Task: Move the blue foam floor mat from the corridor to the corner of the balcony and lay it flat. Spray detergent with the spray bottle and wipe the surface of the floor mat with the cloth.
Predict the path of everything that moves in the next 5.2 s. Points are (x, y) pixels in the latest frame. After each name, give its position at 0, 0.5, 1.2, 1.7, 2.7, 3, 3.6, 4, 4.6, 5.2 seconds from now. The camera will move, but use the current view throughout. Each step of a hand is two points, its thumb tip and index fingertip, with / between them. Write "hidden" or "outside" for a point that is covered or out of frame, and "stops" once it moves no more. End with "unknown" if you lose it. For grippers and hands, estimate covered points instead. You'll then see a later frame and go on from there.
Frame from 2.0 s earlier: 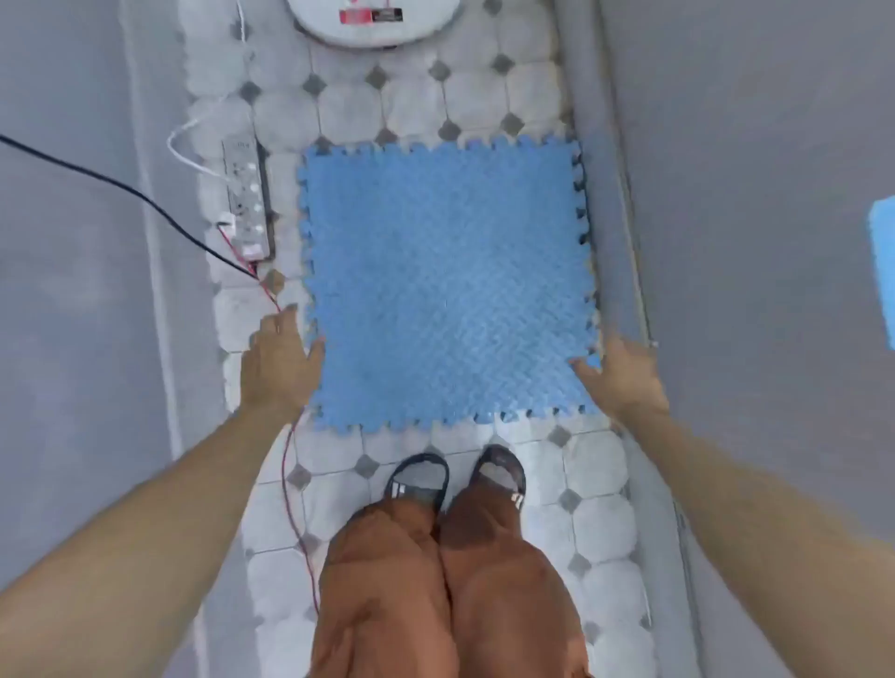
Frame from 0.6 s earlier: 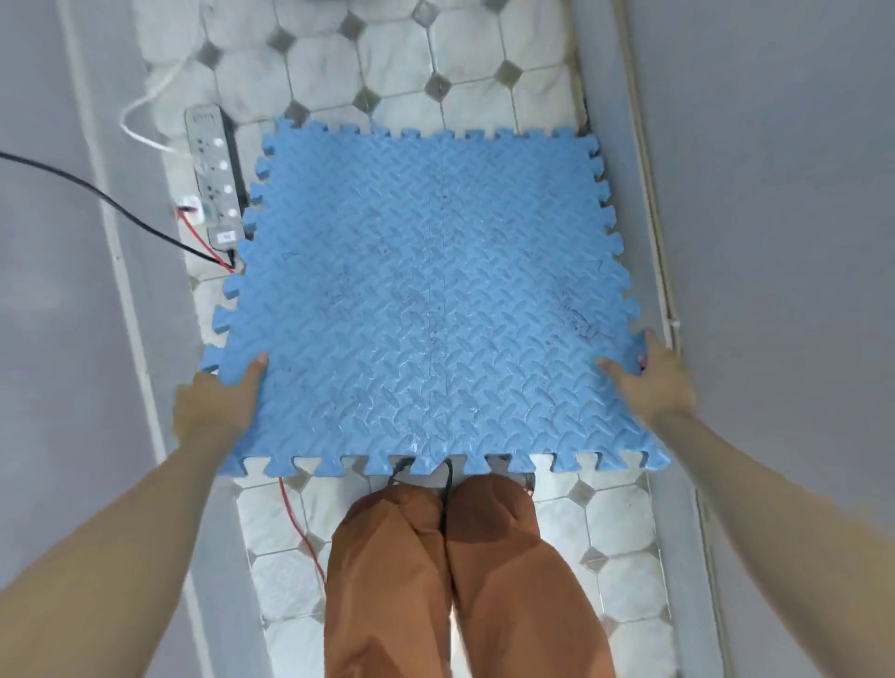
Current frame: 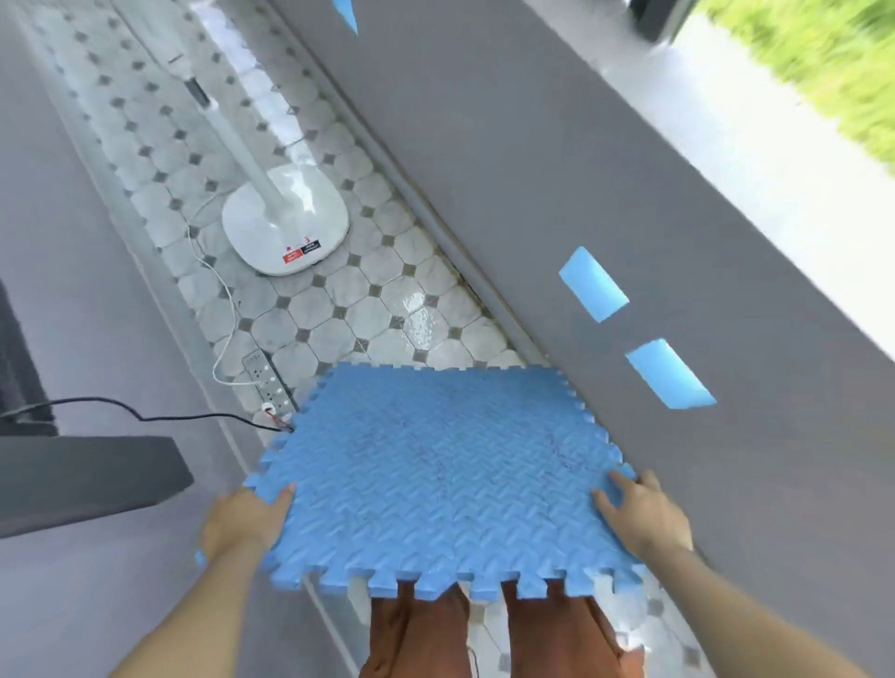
blue foam floor mat: (442, 468) (598, 623) outside outside outside outside stops
left hand: (288, 484)/(247, 500) (467, 500)/(419, 484) outside outside outside outside unknown
right hand: (598, 489)/(611, 473) outside outside outside outside outside unknown

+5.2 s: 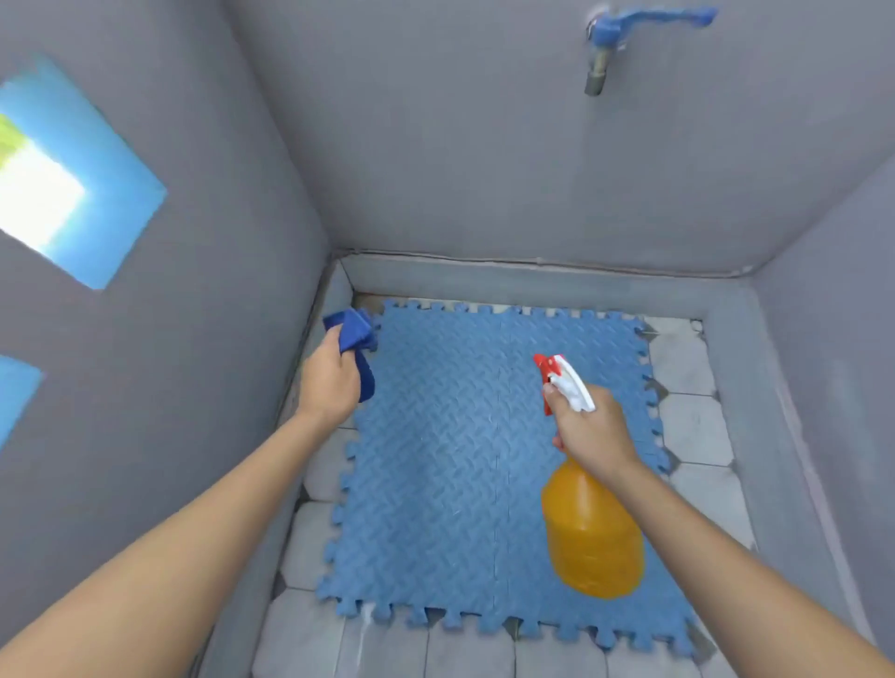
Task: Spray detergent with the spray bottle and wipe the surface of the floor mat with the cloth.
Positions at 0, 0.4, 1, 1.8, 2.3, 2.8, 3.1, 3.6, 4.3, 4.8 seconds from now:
dark blue cloth: (355, 343) (407, 431) (393, 441) (412, 433) (411, 435) (409, 432) (406, 429) (386, 431) (465, 443) (468, 447)
orange spray bottle: (589, 506) (551, 467) (556, 480) (616, 553) (648, 575) (661, 616) (641, 635) (584, 668) outside outside
left hand: (336, 353)/(352, 331) (403, 469)/(422, 429) (398, 487)/(404, 447) (454, 463)/(446, 422) (454, 464)/(442, 424) (450, 458)/(446, 425) (435, 458)/(441, 428) (414, 458)/(416, 427) (502, 477)/(507, 444) (499, 487)/(508, 455)
right hand: (550, 388)/(554, 416) (496, 384)/(502, 401) (485, 404)/(496, 420) (575, 458)/(595, 475) (630, 473)/(635, 490) (602, 503)/(613, 506) (555, 532)/(570, 542) (497, 604)/(516, 614) (669, 669)/(675, 666) (642, 586)/(645, 593)

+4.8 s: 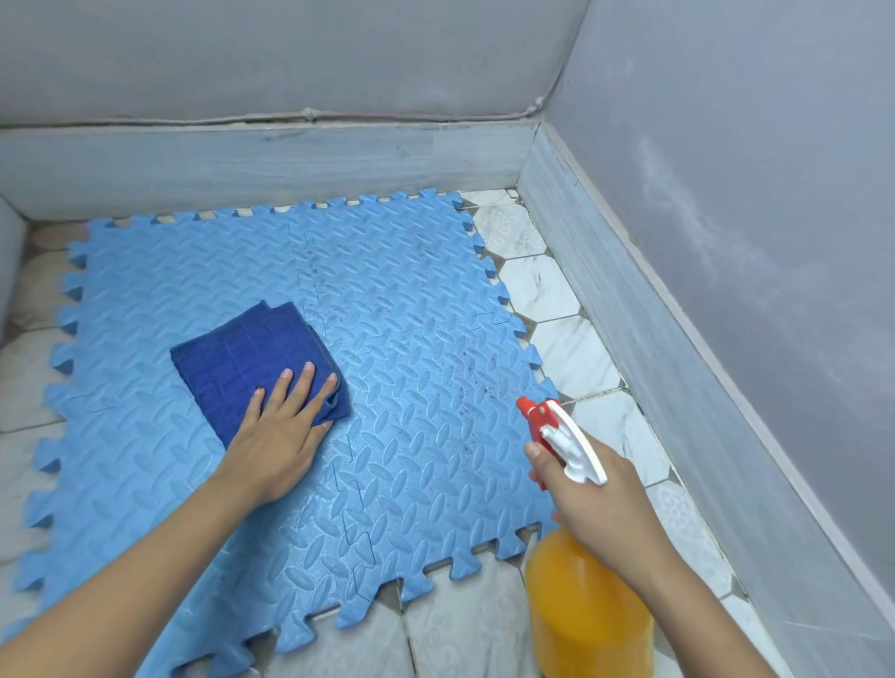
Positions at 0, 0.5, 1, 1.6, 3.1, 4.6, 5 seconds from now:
dark blue cloth: (257, 372) (296, 387) (305, 382) (305, 382) (233, 319) (124, 278) (348, 228)
orange spray bottle: (585, 587) (598, 604) (688, 504) (681, 473) hidden hidden hidden
left hand: (325, 416)/(327, 370) (381, 434)/(373, 380) (535, 380)/(532, 317) (555, 375)/(545, 304) (283, 309)/(250, 283) (156, 266)/(137, 248) (371, 234)/(369, 211)
right hand: (529, 441)/(535, 450) (547, 454)/(556, 465) (748, 407)/(749, 417) (716, 469)/(804, 454) (383, 296)/(396, 268) (458, 323)/(472, 300) (462, 314)/(473, 294)

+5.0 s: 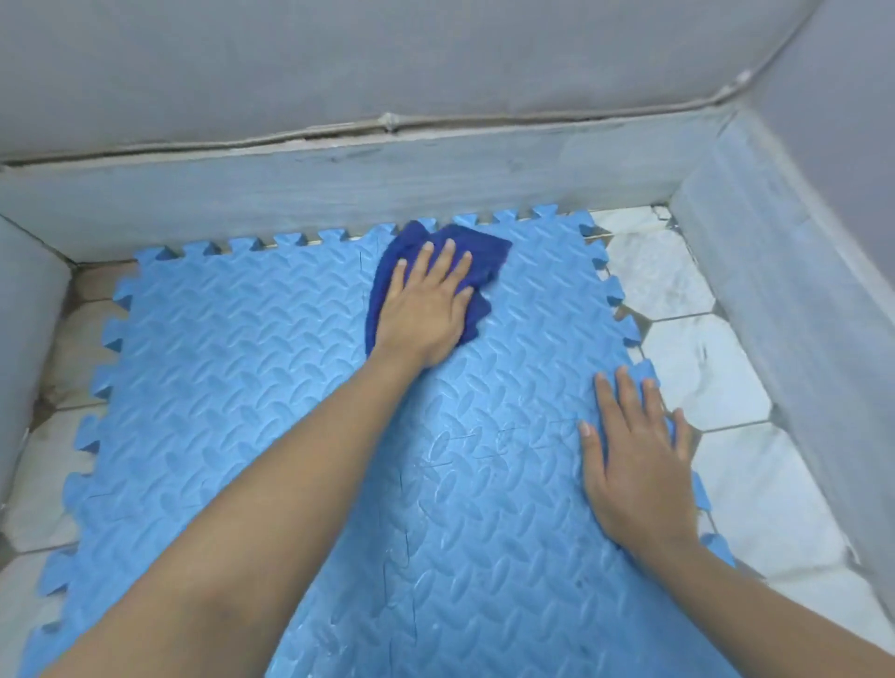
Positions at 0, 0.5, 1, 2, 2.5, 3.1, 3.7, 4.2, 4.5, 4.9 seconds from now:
dark blue cloth: (434, 282) (518, 251) (474, 344) (612, 435) (656, 452) (605, 554) outside (101, 601) (375, 592) (319, 535)
left hand: (463, 288)/(462, 252) (547, 251)/(548, 220) (500, 362)/(504, 316) (642, 471)/(642, 415) (691, 468)/(698, 420) (637, 578)/(633, 511) outside/(236, 626) (155, 578)/(130, 523) (434, 616)/(451, 542) (376, 550)/(385, 482)
right hand: (592, 423)/(606, 382) (594, 427)/(607, 385) (607, 430)/(607, 386) (719, 665)/(731, 594) (722, 666)/(733, 595) (736, 673)/(735, 600) (622, 638)/(640, 571) (535, 628)/(534, 552) (536, 627)/(536, 555) (526, 511)/(530, 461)

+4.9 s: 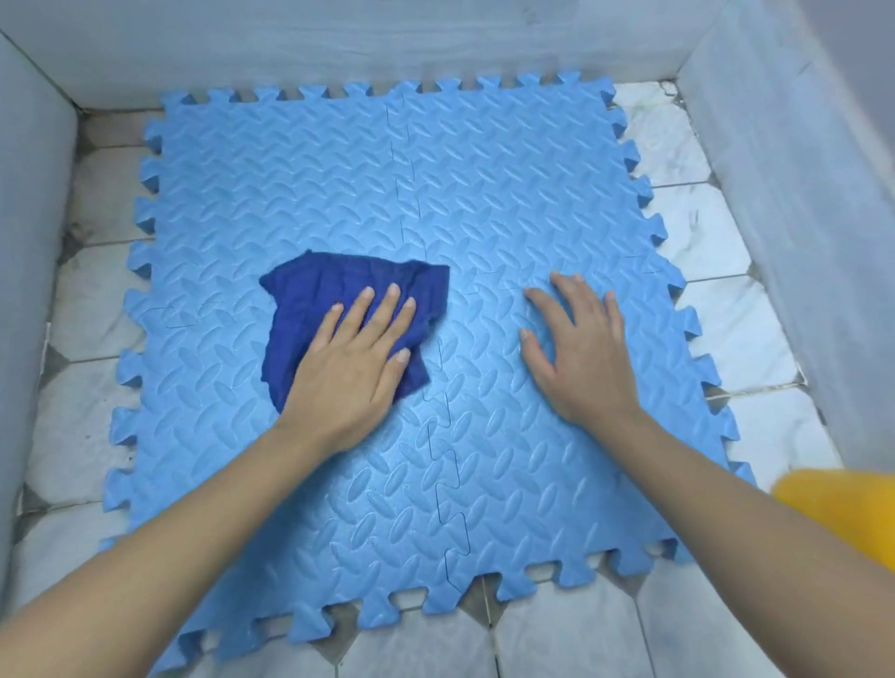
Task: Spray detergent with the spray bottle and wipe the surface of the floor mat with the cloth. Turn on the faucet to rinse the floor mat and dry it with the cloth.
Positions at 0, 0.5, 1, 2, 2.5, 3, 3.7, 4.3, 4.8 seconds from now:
dark blue cloth: (352, 324) (307, 307) (271, 237) (271, 237) (271, 237) (271, 237) (250, 264) (484, 127) (349, 123)
left hand: (399, 352)/(404, 305) (370, 343)/(351, 281) outside unknown
right hand: (530, 331)/(533, 296) (528, 330)/(536, 295) outside unknown

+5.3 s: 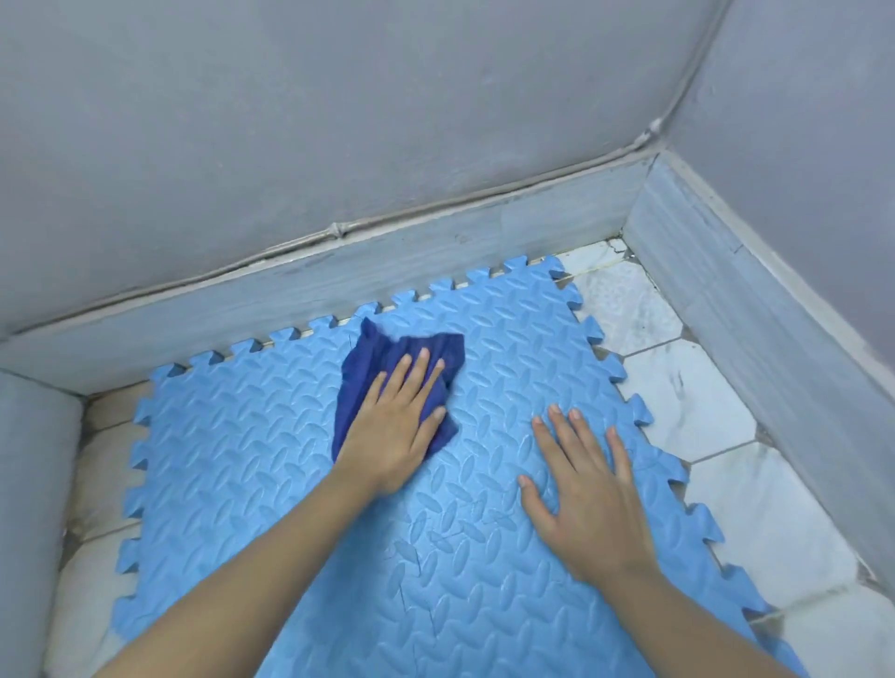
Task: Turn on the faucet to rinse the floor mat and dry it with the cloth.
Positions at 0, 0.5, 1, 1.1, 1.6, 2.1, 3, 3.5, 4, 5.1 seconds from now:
dark blue cloth: (396, 391) (275, 506) outside outside outside outside (532, 409) outside outside outside
left hand: (441, 411)/(437, 362) (337, 479)/(324, 429) outside/(209, 671) outside/(189, 630) outside outside (575, 393)/(575, 350) outside outside outside
right hand: (529, 477)/(542, 424) (530, 474)/(542, 417) (459, 597)/(485, 520) (454, 616)/(479, 535) (457, 612)/(479, 533) (465, 611)/(476, 532) outside/(728, 605) outside/(767, 617) outside/(762, 616) outside

